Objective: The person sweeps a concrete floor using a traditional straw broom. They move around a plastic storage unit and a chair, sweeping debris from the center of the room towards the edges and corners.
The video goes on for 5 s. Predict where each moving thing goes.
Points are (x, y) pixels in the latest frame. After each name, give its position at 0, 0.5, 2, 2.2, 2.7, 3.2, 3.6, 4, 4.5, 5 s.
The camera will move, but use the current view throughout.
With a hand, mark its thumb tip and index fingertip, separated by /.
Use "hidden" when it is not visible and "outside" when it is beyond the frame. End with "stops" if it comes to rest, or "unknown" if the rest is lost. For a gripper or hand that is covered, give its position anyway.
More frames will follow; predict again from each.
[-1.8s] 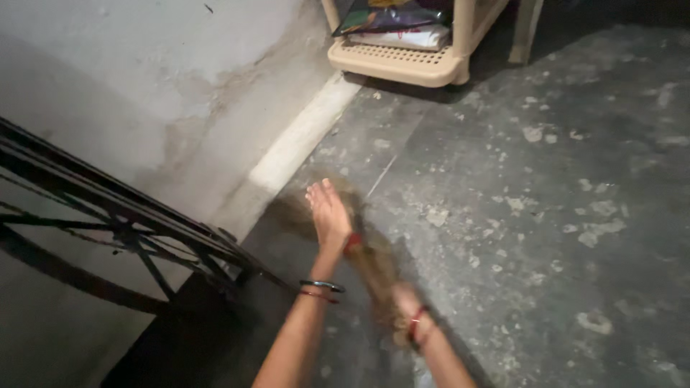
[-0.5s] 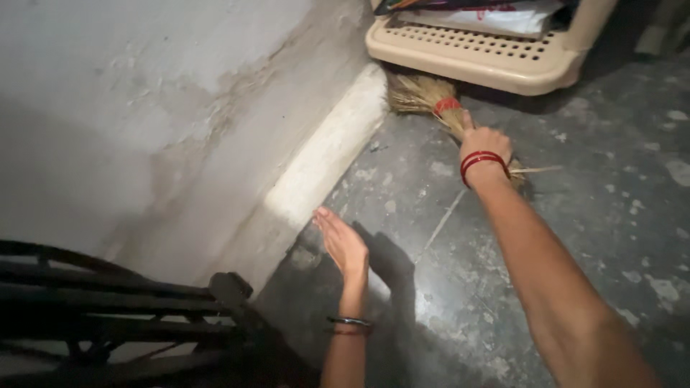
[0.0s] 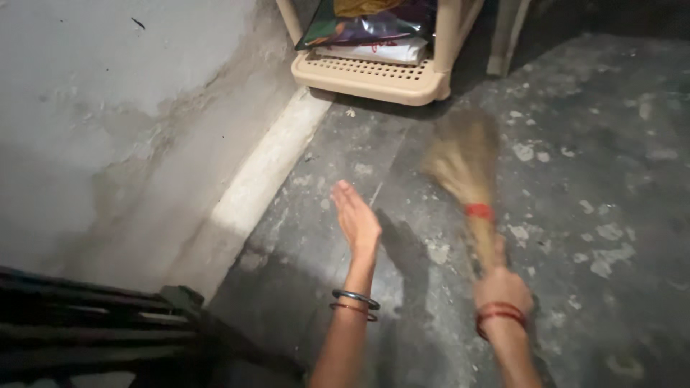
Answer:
straw broom with red band: (479, 211) (393, 251) outside outside outside outside outside outside (546, 291) outside
left hand: (344, 185)/(336, 187) (454, 208)/(432, 197) outside outside/(676, 312) outside outside outside (685, 346)/(660, 294) outside (611, 245)/(584, 215)
right hand: (475, 272)/(503, 234) (436, 291)/(436, 281) outside outside outside outside outside outside (598, 348)/(604, 334) outside

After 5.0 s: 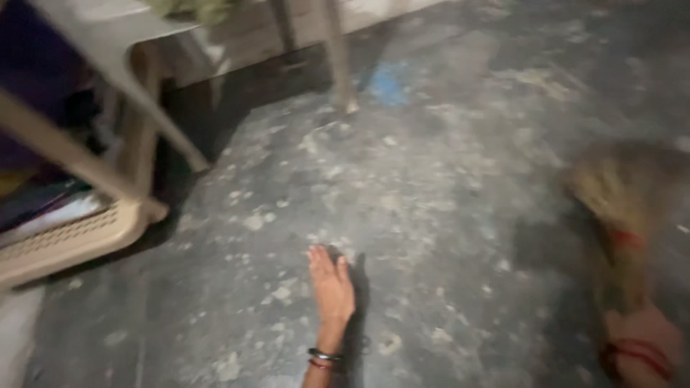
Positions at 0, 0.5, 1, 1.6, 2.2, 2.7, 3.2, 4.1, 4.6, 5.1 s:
straw broom with red band: (623, 239) (262, 330) (346, 185) (323, 171) (511, 170) (338, 162) (356, 160) (329, 103) (229, 135) (310, 104)
left hand: (342, 259)/(318, 247) (232, 269)/(204, 267) (199, 284)/(175, 287) (284, 220)/(254, 213) (376, 172)/(348, 165) (363, 147)/(342, 146) (258, 168)/(252, 176) (218, 157)/(217, 165) (227, 110)/(221, 118) (228, 102)/(221, 112)
right hand: (605, 304)/(624, 312) (346, 320)/(316, 305) (385, 234)/(385, 206) (366, 201)/(373, 194) (521, 241)/(535, 234) (402, 219)/(391, 183) (397, 177)/(405, 173) (326, 140)/(325, 147) (277, 147)/(271, 146) (274, 133)/(284, 134)

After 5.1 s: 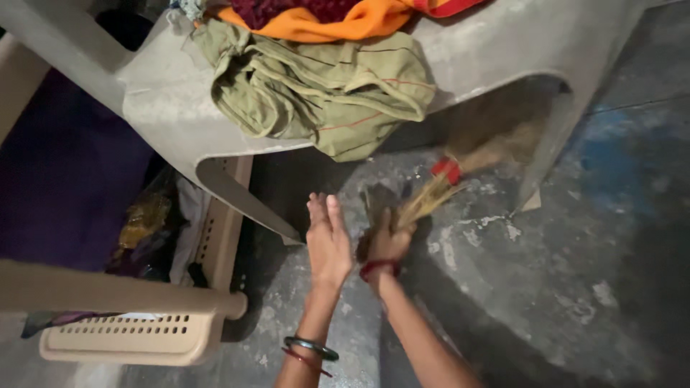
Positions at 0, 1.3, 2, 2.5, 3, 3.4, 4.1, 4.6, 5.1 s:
straw broom with red band: (446, 170) (412, 136) (457, 236) outside (671, 197) outside outside (576, 68) (541, 63)
left hand: (332, 200)/(320, 193) (335, 191)/(317, 184) (500, 198)/(459, 176) (632, 223)/(586, 190) (677, 168)/(636, 147) outside/(684, 119) (607, 93)/(577, 96) (638, 28)/(578, 23) (594, 29)/(536, 44)
right hand: (386, 208)/(399, 206) (398, 149)/(409, 153) (480, 314)/(477, 316) outside outside outside outside (571, 131)/(568, 148) (541, 154)/(546, 163)

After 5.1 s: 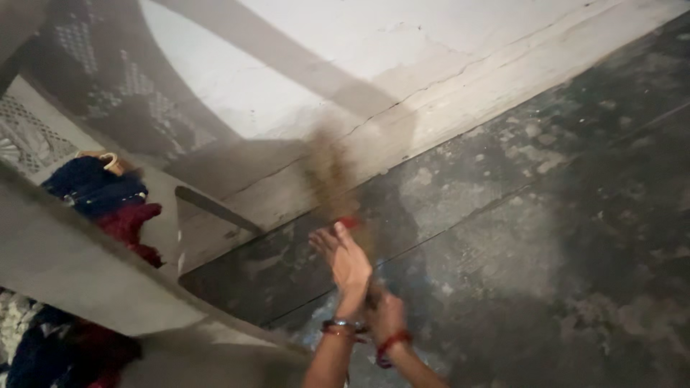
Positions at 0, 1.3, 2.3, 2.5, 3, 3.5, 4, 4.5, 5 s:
straw broom with red band: (345, 220) (525, 241) outside outside (468, 242) (541, 114) (458, 174) outside (586, 158)
left hand: (339, 226)/(315, 231) (530, 206)/(473, 195) outside/(667, 185) outside (578, 125)/(531, 119) (398, 139)/(380, 149) (459, 104)/(427, 103) (544, 120)/(507, 114) outside/(672, 97)
right hand: (369, 299)/(379, 302) (533, 315)/(542, 313) outside outside (538, 307)/(522, 280) (577, 151)/(585, 127) (515, 195)/(496, 170) outside (625, 240)/(650, 195)

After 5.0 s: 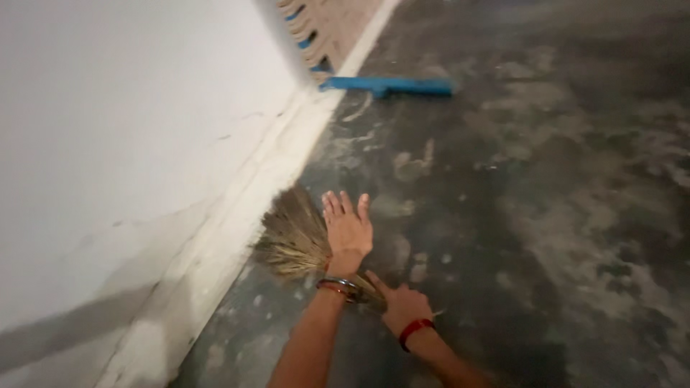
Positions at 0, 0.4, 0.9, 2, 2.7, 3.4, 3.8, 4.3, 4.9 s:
straw broom with red band: (321, 261) (534, 210) (286, 253) (349, 139) (297, 163) (414, 156) (389, 181) (532, 200) (575, 282)
left hand: (364, 199)/(340, 192) (360, 186)/(343, 178) (318, 159)/(306, 154) (286, 160)/(279, 162) (272, 159)/(270, 163) (309, 156)/(306, 160) (338, 152)/(331, 153) (385, 149)/(368, 130) (552, 173)/(529, 140)
right hand: (382, 308)/(374, 265) (535, 300)/(555, 298) (369, 238)/(330, 232) (368, 168)/(376, 154) (321, 195)/(323, 165) (439, 193)/(449, 174) (412, 242)/(423, 209) (522, 273)/(555, 240) (572, 377)/(596, 361)

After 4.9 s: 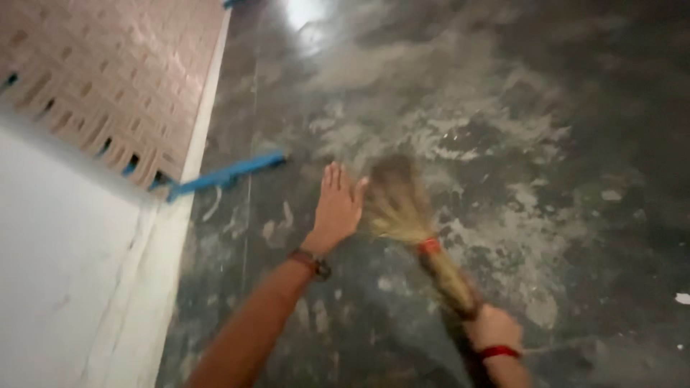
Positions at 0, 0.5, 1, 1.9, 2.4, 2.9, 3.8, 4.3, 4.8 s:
straw broom with red band: (429, 247) (446, 289) (499, 344) outside (627, 344) outside outside (643, 272) outside
left hand: (361, 181)/(338, 164) (390, 168)/(366, 154) (510, 174)/(484, 154) (598, 232)/(576, 212) (602, 256)/(619, 224) outside/(687, 274) outside outside outside
right hand: (463, 318)/(471, 296) (504, 361)/(502, 318) outside outside outside outside outside outside outside

